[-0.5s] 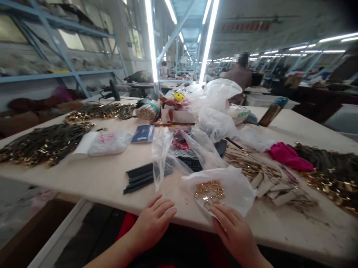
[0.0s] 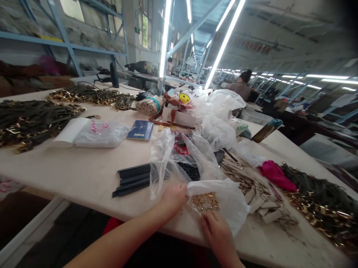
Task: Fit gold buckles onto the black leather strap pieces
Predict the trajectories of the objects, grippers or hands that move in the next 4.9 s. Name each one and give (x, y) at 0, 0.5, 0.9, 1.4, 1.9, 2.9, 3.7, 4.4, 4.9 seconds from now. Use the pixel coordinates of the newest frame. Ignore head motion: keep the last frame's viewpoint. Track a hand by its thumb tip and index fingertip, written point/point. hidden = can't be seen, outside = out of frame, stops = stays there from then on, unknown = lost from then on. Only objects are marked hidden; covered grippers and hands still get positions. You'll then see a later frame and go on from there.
white plastic bag of gold buckles: (214, 203) (225, 204) (226, 204) (228, 207) (231, 212) (229, 202) (231, 205) stops
black leather strap piece: hidden hidden hidden hidden hidden hidden (131, 174) (151, 243) (160, 242)
left hand: (186, 197)/(187, 191) (206, 186)/(205, 190) (207, 218)/(209, 212) (211, 199)/(214, 194) (212, 224)/(212, 220) (155, 204)/(160, 200) (139, 179)/(140, 169) (166, 229)/(171, 243) (174, 225)/(187, 227)
right hand: (203, 218)/(203, 222) (213, 222)/(213, 219) (218, 211)/(223, 194) (233, 190)/(234, 194) (210, 193)/(212, 189) (206, 201)/(204, 190) (175, 220)/(166, 215) (182, 207)/(177, 210) (187, 198)/(186, 209)

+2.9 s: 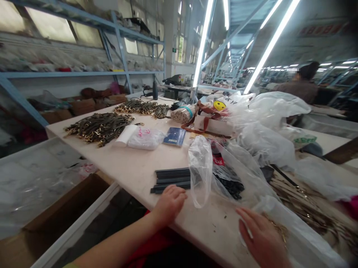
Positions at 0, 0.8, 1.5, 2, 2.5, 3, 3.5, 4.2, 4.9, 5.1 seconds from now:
white plastic bag of gold buckles: (288, 234) (293, 241) stops
black leather strap piece: hidden (167, 174) (187, 245) (194, 249) (202, 249) (203, 246) (202, 237) (210, 233) (208, 215) (208, 213)
small black keeper loop: hidden hidden hidden hidden hidden hidden (243, 201) (236, 210) (225, 207) (222, 209)
left hand: (189, 208)/(194, 207) (174, 180)/(174, 171) (203, 236)/(208, 255) (210, 237)/(224, 245) (217, 237)/(220, 234) (218, 232)/(220, 225) (218, 226)/(219, 222) (229, 221)/(229, 230) (216, 214)/(215, 220) (214, 215)/(212, 221)
right hand: (249, 224)/(246, 209) (208, 232)/(199, 224) (220, 221)/(213, 223) (224, 212)/(223, 224) (240, 202)/(237, 200) (239, 199)/(235, 195) (243, 203)/(240, 196) (238, 198)/(233, 196) (228, 207)/(226, 199) (231, 209)/(227, 201)

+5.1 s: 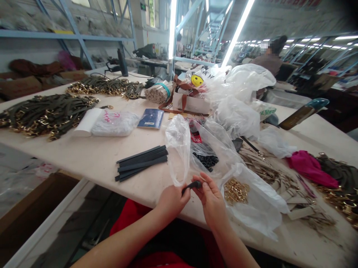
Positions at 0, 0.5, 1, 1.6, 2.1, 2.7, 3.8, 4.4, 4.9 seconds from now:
black leather strap piece: (183, 191) (187, 200) (187, 197) (194, 200) (196, 199) (193, 197) (192, 201) (193, 199) (197, 201)
gold buckle: hidden hidden hidden hidden hidden (227, 189) (200, 196) (206, 191) (197, 205)
left hand: (189, 191)/(188, 196) (191, 199)/(191, 207) (191, 198)/(191, 208) (194, 205)/(197, 195) (197, 200)/(195, 208) (196, 202)/(197, 204) (194, 201)/(195, 207) (196, 204)/(194, 210) (200, 203)/(195, 209)
right hand: (204, 182)/(201, 175) (199, 199)/(193, 188) (199, 194)/(196, 194) (203, 197)/(199, 199) (233, 188)/(234, 190) (222, 191)/(223, 189) (205, 195)/(204, 191) (207, 190)/(207, 191) (206, 196)/(200, 203)

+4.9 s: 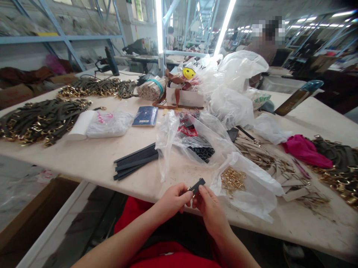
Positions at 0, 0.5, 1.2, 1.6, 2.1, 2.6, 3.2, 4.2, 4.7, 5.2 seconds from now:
black leather strap piece: (191, 191) (186, 199) (191, 198) (194, 189) (191, 183) (187, 183) (189, 189) (186, 198) (189, 207) (190, 210)
small black keeper loop: hidden hidden hidden hidden (209, 159) (197, 178) (195, 190) (191, 198) (192, 208) (192, 211)
left hand: (194, 193)/(190, 199) (195, 196)/(188, 200) (192, 201)/(186, 204) (196, 195)/(191, 191) (193, 185)/(190, 189) (192, 184)/(189, 189) (188, 191)/(191, 182) (189, 205)/(193, 198) (190, 212)/(194, 204) (189, 218)/(192, 211)
right hand: (200, 186)/(195, 193) (198, 187)/(196, 195) (194, 199)/(195, 202) (199, 188)/(197, 193) (208, 161)/(210, 163) (198, 179)/(198, 179) (202, 183)/(194, 188) (195, 194)/(195, 198) (196, 206)/(194, 207) (196, 212)/(194, 214)

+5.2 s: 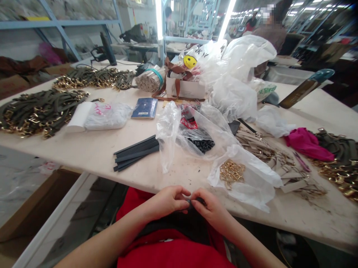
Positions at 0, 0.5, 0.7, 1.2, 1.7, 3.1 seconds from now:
black leather strap piece: (189, 200) (187, 194) (185, 194) (185, 194) (175, 180) (172, 161)
small black keeper loop: (190, 201) (189, 195) (187, 195) (188, 194) (182, 179) hidden
left hand: (187, 207)/(191, 201) (189, 201)/(184, 207) (187, 201)/(185, 205) (186, 201)/(182, 208) (173, 188)/(173, 181) (187, 173)/(192, 164)
right hand: (194, 202)/(192, 204) (193, 196)/(191, 197) (192, 195)/(190, 195) (192, 196)/(187, 191) (187, 177)/(185, 174) (198, 147)/(197, 147)

